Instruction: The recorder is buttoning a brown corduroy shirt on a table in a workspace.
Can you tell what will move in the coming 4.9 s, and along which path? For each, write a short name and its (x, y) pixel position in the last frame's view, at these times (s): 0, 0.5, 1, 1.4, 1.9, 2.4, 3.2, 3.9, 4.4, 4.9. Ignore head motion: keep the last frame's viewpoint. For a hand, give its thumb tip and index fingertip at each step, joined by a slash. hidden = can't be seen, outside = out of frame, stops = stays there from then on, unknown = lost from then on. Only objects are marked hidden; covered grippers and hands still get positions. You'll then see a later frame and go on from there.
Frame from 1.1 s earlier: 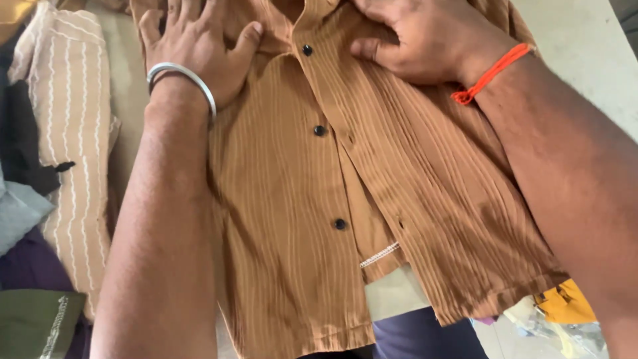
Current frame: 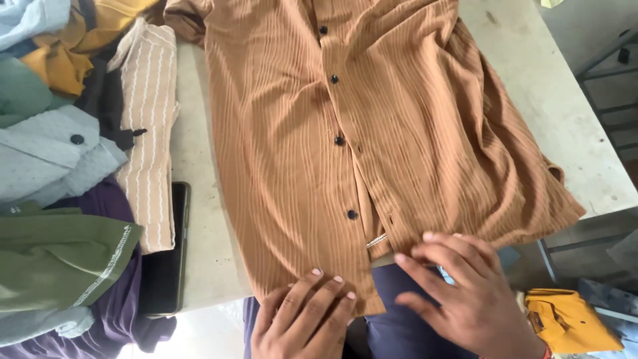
brown corduroy shirt: (354, 105) (357, 104) (367, 100) (367, 83) (356, 88) (352, 90) stops
left hand: (342, 305)/(347, 292) (358, 317)/(361, 313) (373, 308)/(366, 292) (333, 118)/(328, 123) (349, 151)/(348, 133) (347, 140)/(345, 134) (348, 130)/(347, 130) (350, 128)/(349, 126) (349, 128)/(351, 123) (353, 129)/(350, 104)
right hand: (411, 286)/(406, 257) (446, 277)/(441, 263) (420, 313)/(421, 281) (354, 122)/(394, 137) (366, 150)/(386, 134) (370, 143)/(385, 139) (369, 121)/(366, 129) (365, 124)/(363, 134) stops

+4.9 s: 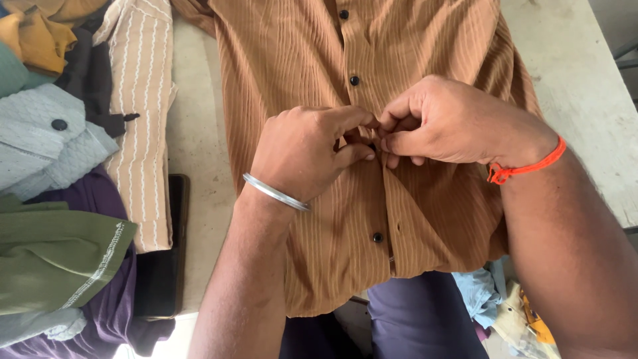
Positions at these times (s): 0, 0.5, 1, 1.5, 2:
left hand: (369, 150)/(367, 120) (368, 154)/(368, 127) (371, 156)/(370, 127) (370, 156)/(366, 138) (369, 144)/(357, 135)

